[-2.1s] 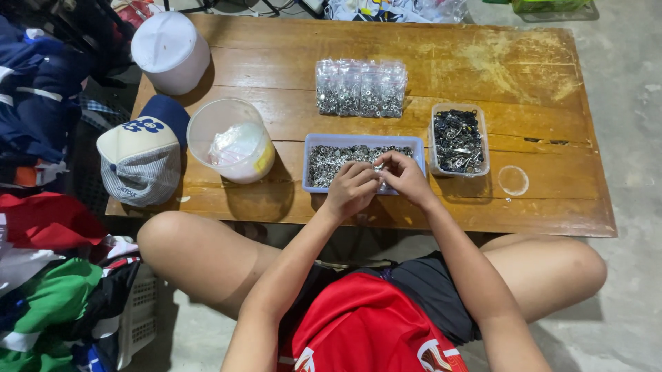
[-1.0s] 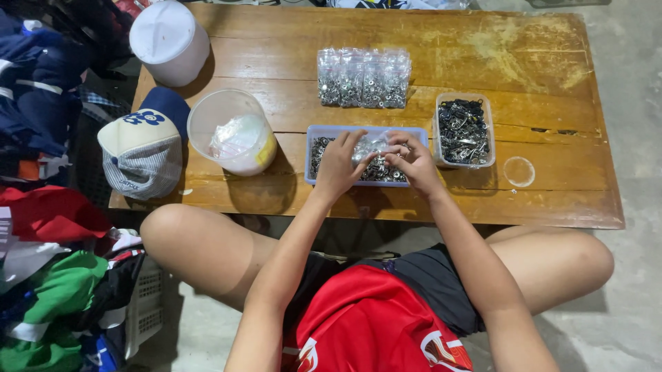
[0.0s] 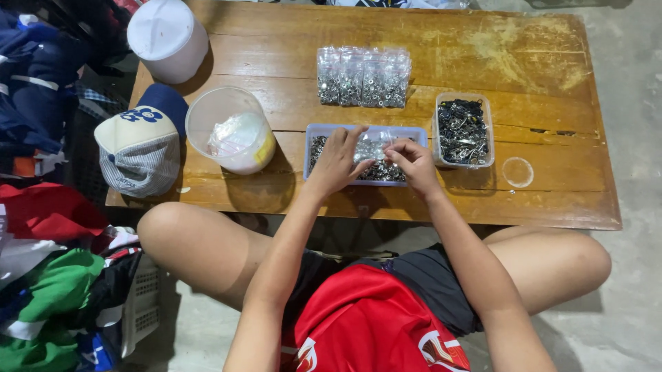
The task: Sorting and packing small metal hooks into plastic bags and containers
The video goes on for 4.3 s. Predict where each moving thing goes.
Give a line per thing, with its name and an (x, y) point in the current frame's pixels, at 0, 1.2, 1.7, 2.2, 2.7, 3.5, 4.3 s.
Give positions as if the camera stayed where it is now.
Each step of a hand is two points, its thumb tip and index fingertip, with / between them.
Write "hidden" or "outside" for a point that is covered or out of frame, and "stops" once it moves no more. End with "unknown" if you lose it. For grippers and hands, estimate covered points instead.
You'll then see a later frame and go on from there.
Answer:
small clear zip bag: (371, 148) (316, 129) (305, 130) (308, 130) (332, 138) (357, 153) (305, 134)
left hand: (373, 162)/(366, 125) (312, 118)/(317, 110) (290, 117)/(303, 104) (298, 118)/(306, 107) (354, 139)/(344, 116) (367, 159)/(368, 130) (293, 118)/(301, 103)
right hand: (386, 153)/(385, 152) (376, 158)/(375, 163) (346, 184)/(342, 170) (333, 185)/(344, 167) (378, 144)/(369, 151) (366, 160)/(374, 164) (364, 166)/(368, 180)

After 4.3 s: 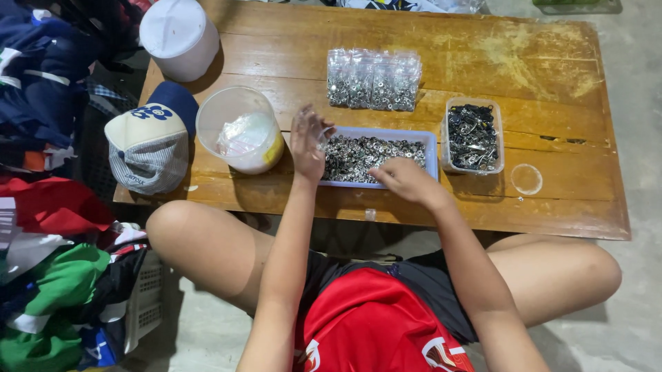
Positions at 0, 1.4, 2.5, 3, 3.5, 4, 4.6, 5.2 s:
small clear zip bag: (314, 134) (323, 132) (368, 154) (367, 155) (357, 145) (300, 136) (306, 135) (347, 138)
left hand: (303, 118)/(311, 103) (321, 122)/(325, 108) (378, 161)/(381, 134) (378, 162)/(379, 136) (373, 151)/(370, 129) (275, 123)/(293, 102) (287, 120)/(310, 104) (368, 145)/(358, 120)
right hand: (373, 168)/(376, 182) (382, 152)/(376, 157) (390, 143)/(378, 141) (390, 144)/(373, 140) (418, 131)/(399, 131) (362, 176)/(360, 171) (364, 169)/(371, 168) (407, 137)/(388, 146)

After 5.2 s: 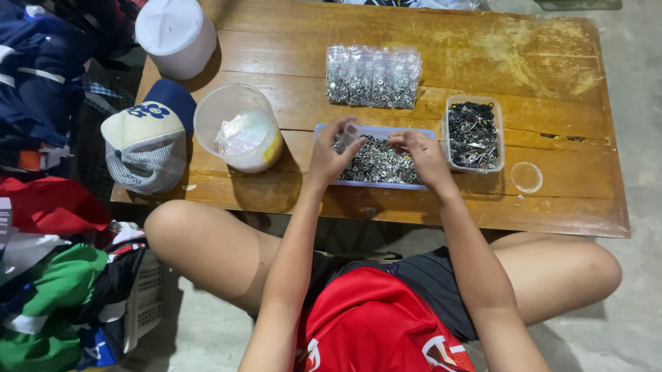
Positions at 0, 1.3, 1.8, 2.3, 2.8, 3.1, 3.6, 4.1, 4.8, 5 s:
small clear zip bag: (346, 136) (316, 139) (307, 133) (323, 135) (369, 153) (367, 157) (368, 153) (320, 137) (321, 130) (325, 135)
left hand: (367, 144)/(357, 119) (294, 118)/(316, 103) (274, 120)/(313, 100) (307, 120)/(330, 106) (382, 162)/(380, 134) (382, 163)/(380, 134) (381, 161)/(379, 133) (299, 116)/(316, 99) (331, 133)/(321, 105) (306, 117)/(331, 104)
right hand: (408, 136)/(387, 145) (388, 145)/(381, 155) (366, 165)/(373, 166) (397, 142)/(384, 152) (414, 136)/(393, 142) (385, 150)/(374, 151) (399, 144)/(380, 144) (368, 162)/(374, 181) (387, 149)/(377, 158) (402, 136)/(382, 149)

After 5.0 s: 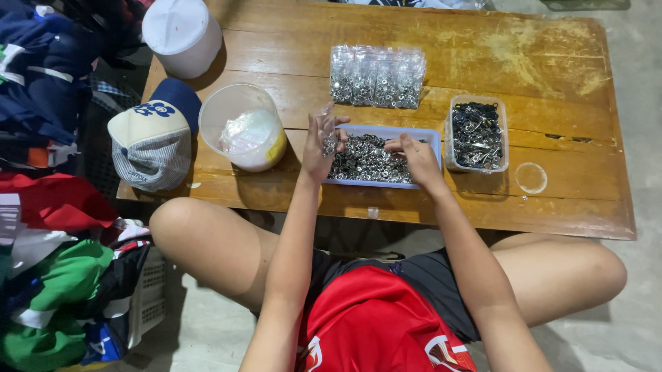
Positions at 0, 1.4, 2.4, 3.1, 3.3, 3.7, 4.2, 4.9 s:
small clear zip bag: (328, 133) (367, 144) (380, 131) (334, 123) (330, 125) (340, 127) (337, 128) (348, 133)
left hand: (308, 115)/(334, 103) (379, 153)/(373, 129) (380, 149)/(374, 146) (343, 129)/(340, 125) (339, 132)/(335, 124) (323, 125)/(351, 110) (326, 126)/(343, 111) (342, 130)/(355, 117)
right hand: (404, 135)/(384, 148) (395, 145)/(379, 143) (385, 154)/(387, 133) (393, 147)/(385, 144) (389, 152)/(381, 142) (382, 166)/(377, 154) (385, 163)/(379, 160) (416, 135)/(409, 132)

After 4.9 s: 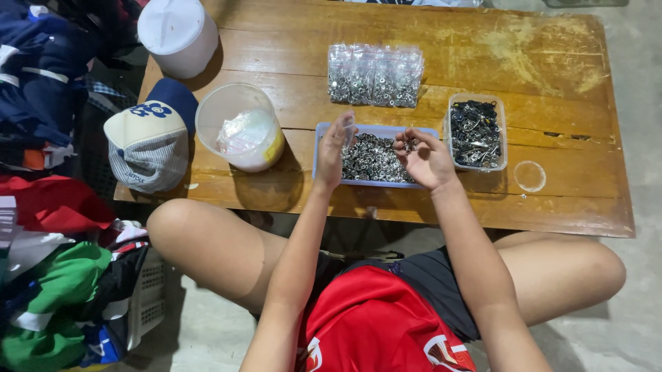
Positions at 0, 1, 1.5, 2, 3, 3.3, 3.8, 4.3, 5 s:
small clear zip bag: (346, 132) (380, 150) (381, 149) (333, 135) (335, 134) (339, 137) (342, 138) (350, 141) (380, 156)
bunch of small metal hooks: (410, 145) (407, 123) hidden hidden hidden hidden hidden hidden hidden
left hand: (340, 129)/(354, 115) (392, 161)/(385, 133) (395, 159)/(388, 131) (318, 118)/(338, 106) (345, 145)/(341, 110) (341, 132)/(344, 110) (334, 125)/(347, 111) (342, 123)/(356, 113) (392, 168)/(389, 138)
right hand: (415, 133)/(408, 130) (423, 100)/(401, 111) (428, 103)/(396, 111) (390, 135)/(385, 134) (384, 158)/(379, 150) (403, 139)/(403, 129) (393, 147)/(390, 134) (400, 142)/(393, 130) (414, 118)/(399, 122)

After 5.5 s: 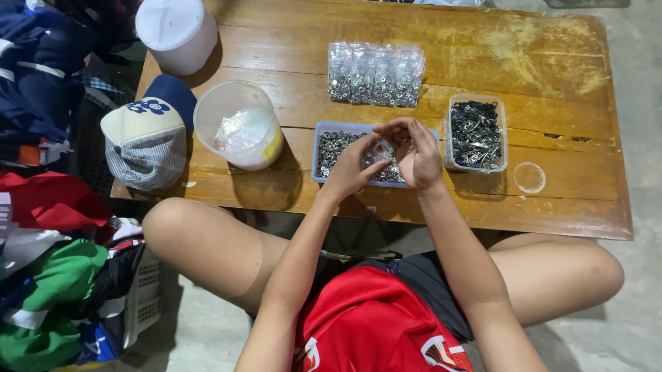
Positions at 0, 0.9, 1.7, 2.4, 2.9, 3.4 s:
small clear zip bag: (379, 154) (344, 139) (355, 130) (346, 142) (364, 146) (381, 157)
left hand: (389, 164)/(384, 137) (362, 137)/(344, 116) (367, 140)/(363, 127) (332, 126)/(352, 119) (381, 153)/(376, 125) (390, 167)/(389, 138)
right hand: (414, 121)/(391, 123) (357, 169)/(361, 127) (385, 152)/(380, 131) (386, 158)/(378, 153) (412, 132)/(404, 129) (422, 123)/(406, 124)

